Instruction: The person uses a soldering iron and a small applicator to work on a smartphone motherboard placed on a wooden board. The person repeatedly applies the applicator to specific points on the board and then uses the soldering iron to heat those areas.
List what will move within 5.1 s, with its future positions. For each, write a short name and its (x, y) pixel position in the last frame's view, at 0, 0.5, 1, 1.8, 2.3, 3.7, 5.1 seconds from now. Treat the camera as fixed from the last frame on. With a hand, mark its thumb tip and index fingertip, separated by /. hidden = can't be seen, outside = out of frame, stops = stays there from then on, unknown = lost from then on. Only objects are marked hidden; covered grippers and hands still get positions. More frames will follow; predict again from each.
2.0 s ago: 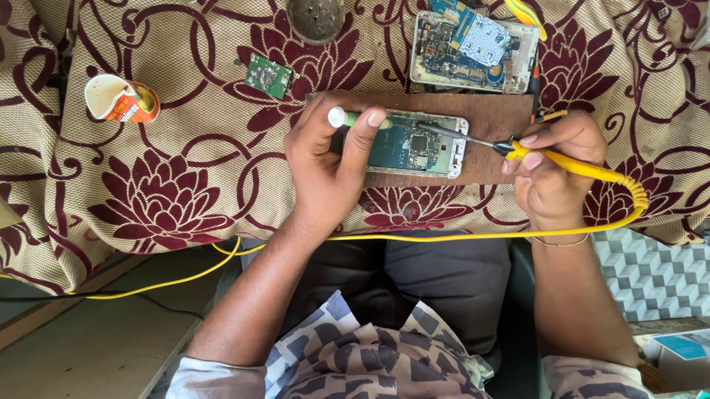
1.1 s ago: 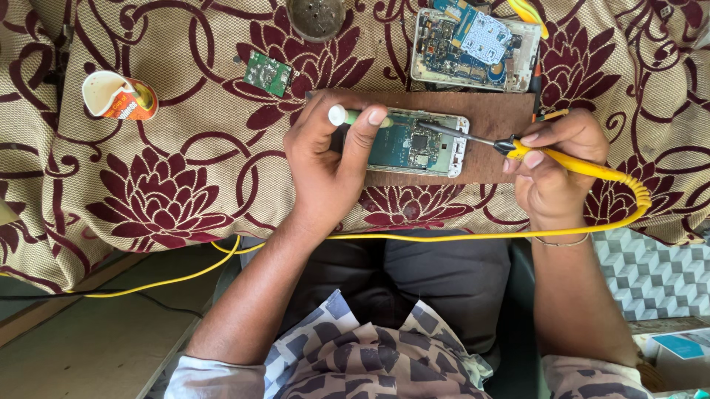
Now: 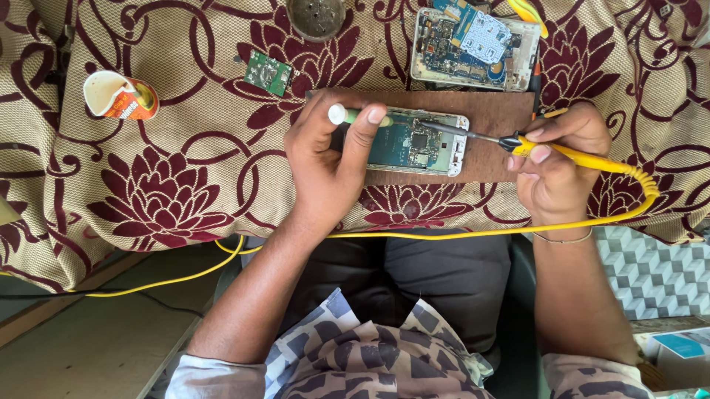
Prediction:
yellow soldering iron: (526, 145) (525, 145) (526, 143) (518, 143) (534, 142) (522, 143) (541, 140)
left hand: (379, 108)/(370, 113) (379, 108)/(370, 112) (363, 101)/(363, 109) stops
right hand: (540, 144)/(545, 141) (536, 144)/(542, 141) (538, 144)/(541, 139) (534, 140)/(539, 138) (551, 139)/(553, 137) (537, 140)/(541, 139) (559, 136)/(558, 134)

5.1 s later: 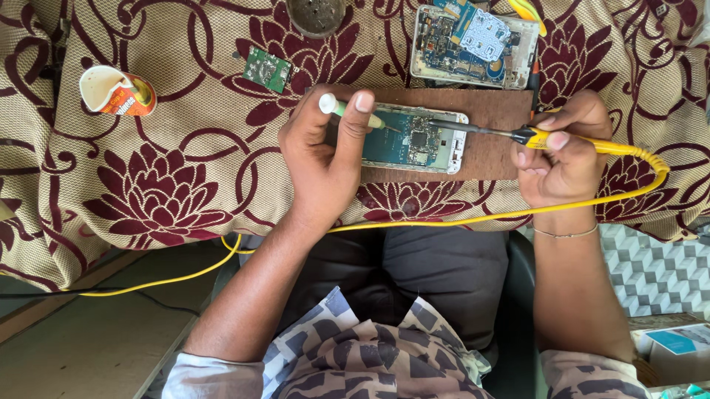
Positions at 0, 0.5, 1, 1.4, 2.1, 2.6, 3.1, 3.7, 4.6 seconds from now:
yellow soldering iron: (539, 139) (539, 146) (528, 148) (525, 147) (512, 167) (486, 181) (524, 172) (519, 169) (519, 167)
small green screwdriver-like applicator with white cap: (356, 113) (355, 113) (355, 113) (356, 113) (325, 102) (323, 99) (352, 106) (364, 114) (367, 114)
left hand: (366, 95)/(363, 113) (366, 97)/(364, 109) (367, 99)/(364, 111) (368, 97)/(366, 109) (319, 87)/(332, 91) (319, 86)/(332, 92) (361, 100)/(362, 101) (382, 107)/(374, 108) (387, 109)/(377, 111)
right hand: (557, 134)/(556, 132) (560, 144)/(557, 144) (546, 144)/(547, 143) (543, 144)/(544, 144) (524, 167)/(531, 160) (488, 188)/(502, 176) (533, 174)/(547, 170) (529, 167)/(543, 167) (530, 166)/(543, 164)

